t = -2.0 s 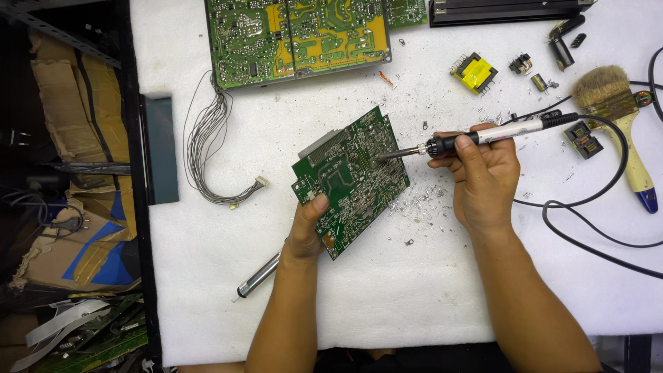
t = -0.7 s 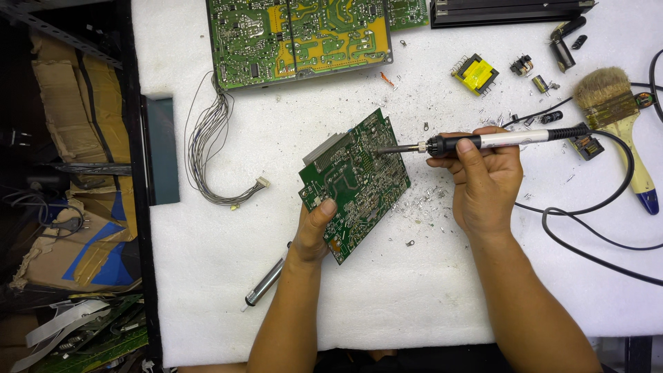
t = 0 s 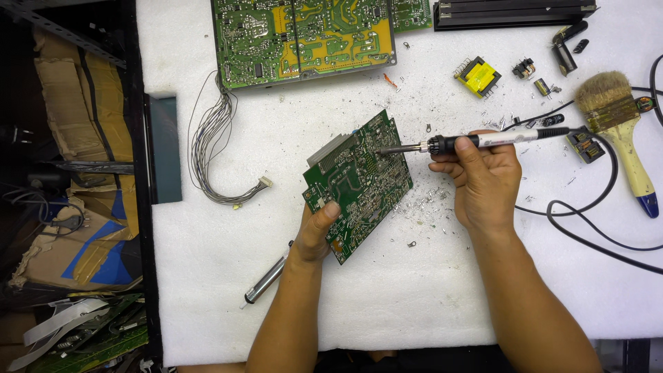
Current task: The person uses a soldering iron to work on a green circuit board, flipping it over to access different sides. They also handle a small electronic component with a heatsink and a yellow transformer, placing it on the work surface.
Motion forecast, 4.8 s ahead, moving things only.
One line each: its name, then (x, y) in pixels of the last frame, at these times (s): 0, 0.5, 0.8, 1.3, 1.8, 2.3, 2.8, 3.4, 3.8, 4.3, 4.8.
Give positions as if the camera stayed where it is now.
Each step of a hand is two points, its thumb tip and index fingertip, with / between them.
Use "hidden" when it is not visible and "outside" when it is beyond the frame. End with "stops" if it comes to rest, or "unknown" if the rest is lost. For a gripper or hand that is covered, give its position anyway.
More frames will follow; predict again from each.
soldering iron: (479, 140) (464, 172) (456, 175) (455, 177) (457, 181) (463, 180) (449, 187) (447, 187) (445, 187) stops
left hand: (338, 209)/(346, 167) (320, 188)/(346, 158) (320, 185)/(344, 157) (326, 186)/(346, 155) (342, 197)/(349, 161) (357, 206)/(362, 179) (330, 193)/(351, 168) (325, 186)/(348, 161) (323, 185)/(348, 162) (333, 187)/(340, 161) (339, 191)/(348, 163)
right hand: (461, 144)/(472, 142) (440, 167)/(462, 167) (431, 174)/(444, 172) (430, 176)/(442, 172) (433, 182)/(443, 175) (440, 181)/(446, 174) (427, 187)/(439, 177) (425, 185)/(438, 178) (422, 188)/(435, 180) (421, 187)/(430, 173) (417, 188)/(427, 174)

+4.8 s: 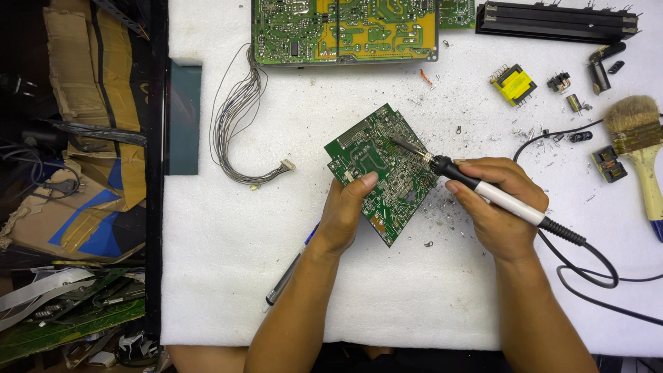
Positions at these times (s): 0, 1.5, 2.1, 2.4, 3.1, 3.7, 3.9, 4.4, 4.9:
soldering iron: (479, 186) (499, 177) (497, 177) (500, 175) (490, 192) (496, 179) (496, 179) (495, 178) (500, 168)
left hand: (375, 181)/(382, 154) (380, 187)/(380, 157) (380, 190)/(382, 157) (383, 200)/(387, 164) (385, 199)/(389, 169) (367, 189)/(373, 153) (365, 189)/(370, 152) (365, 190)/(370, 153) (353, 186)/(366, 158)
right hand: (452, 187)/(466, 174) (473, 172)/(480, 165) (475, 171)/(477, 165) (481, 169)/(478, 166) (463, 194)/(472, 179) (470, 177)/(475, 168) (471, 177)/(475, 167) (472, 176)/(475, 166) (486, 158)/(477, 160)

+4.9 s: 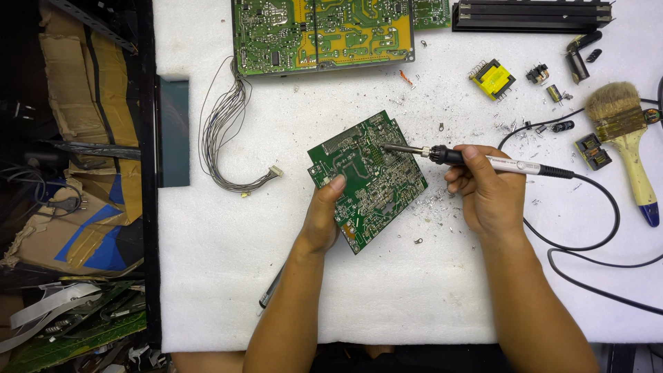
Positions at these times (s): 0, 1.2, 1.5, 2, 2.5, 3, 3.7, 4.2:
left hand: (339, 188)/(352, 160) (352, 189)/(363, 160) (357, 191)/(365, 162) (354, 192)/(363, 162) (347, 191)/(356, 164) (340, 190)/(359, 165) (352, 194)/(368, 168) (355, 196)/(366, 161)
right hand: (466, 153)/(458, 155) (458, 161)/(455, 156) (459, 160)/(454, 156) (455, 163)/(455, 155) (466, 154)/(457, 156) (467, 154)/(458, 157) (460, 157)/(454, 155) (466, 151)/(458, 153)

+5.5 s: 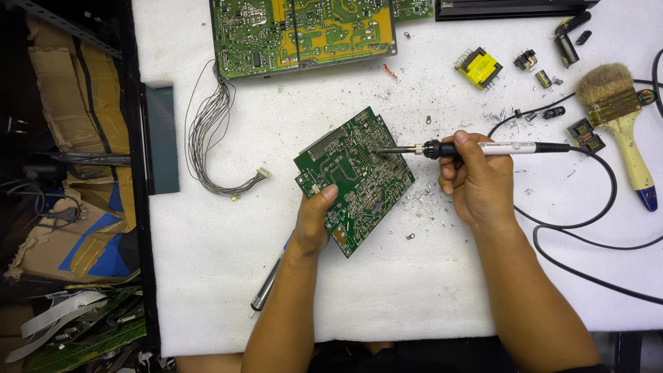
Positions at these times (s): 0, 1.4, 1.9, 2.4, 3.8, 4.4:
small green and brown circuit board: (354, 180) (355, 180) (351, 166) (351, 167) (418, 140) (410, 139)
soldering iron: (474, 149) (472, 164) (476, 153) (464, 153) (506, 151) (494, 148)
left hand: (334, 196)/(345, 163) (338, 192)/(345, 156) (330, 185)/(343, 156) (332, 184)/(340, 149) (457, 210)/(417, 108) (455, 192)/(391, 126)
right hand: (457, 137)/(447, 148) (441, 159)/(442, 160) (461, 139)/(449, 146) (449, 141)/(438, 146) (458, 173)/(495, 124) (443, 159)/(487, 124)

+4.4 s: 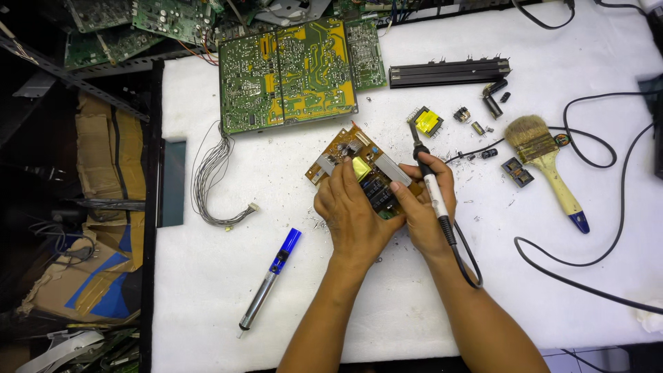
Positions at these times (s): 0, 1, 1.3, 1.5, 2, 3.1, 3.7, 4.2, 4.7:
small green and brown circuit board: (365, 174) (348, 190) (352, 188) (351, 189) (343, 196) (342, 198) (325, 210) (306, 185) (298, 195)
soldering iron: (429, 178) (412, 194) (413, 197) (415, 195) (404, 206) (400, 210) (370, 249) (366, 229) (386, 225)
left hand: (407, 216)/(346, 164) (342, 194)/(322, 187) (358, 196)/(327, 185) (347, 194)/(295, 154) (328, 208)/(307, 154) (335, 209)/(321, 196) (324, 217)/(324, 219) (315, 223)/(296, 202) (300, 227)/(282, 215)
right hand: (391, 189)/(422, 161) (379, 206)/(402, 180) (379, 208)/(404, 184) (381, 208)/(404, 181) (373, 222)/(391, 197) (367, 221)/(388, 201) (343, 257)/(353, 264) (337, 245)/(348, 224) (382, 233)/(372, 200)

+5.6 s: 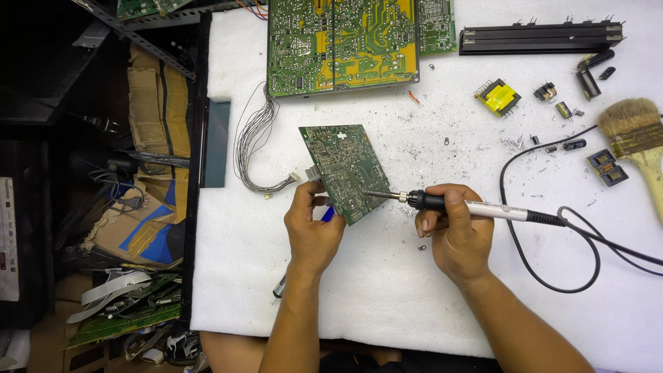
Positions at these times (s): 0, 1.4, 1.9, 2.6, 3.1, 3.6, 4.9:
small green and brown circuit board: (345, 171) (376, 159) (380, 164) (378, 164) (375, 163) (358, 158) (369, 177)
soldering iron: (462, 207) (498, 193) (489, 188) (488, 197) (484, 193) (489, 190) (432, 238)
left hand: (349, 207)/(330, 196) (365, 189)/(361, 177) (370, 194)/(364, 195) (367, 195)/(358, 201) (364, 196)/(356, 205) (357, 194)/(344, 192) (367, 212)/(365, 197)
right hand: (453, 196)/(429, 195) (489, 180)/(460, 186) (471, 179)/(450, 185) (458, 190)/(445, 194) (458, 186)/(444, 189) (466, 183)/(465, 167) (395, 230)/(404, 225)

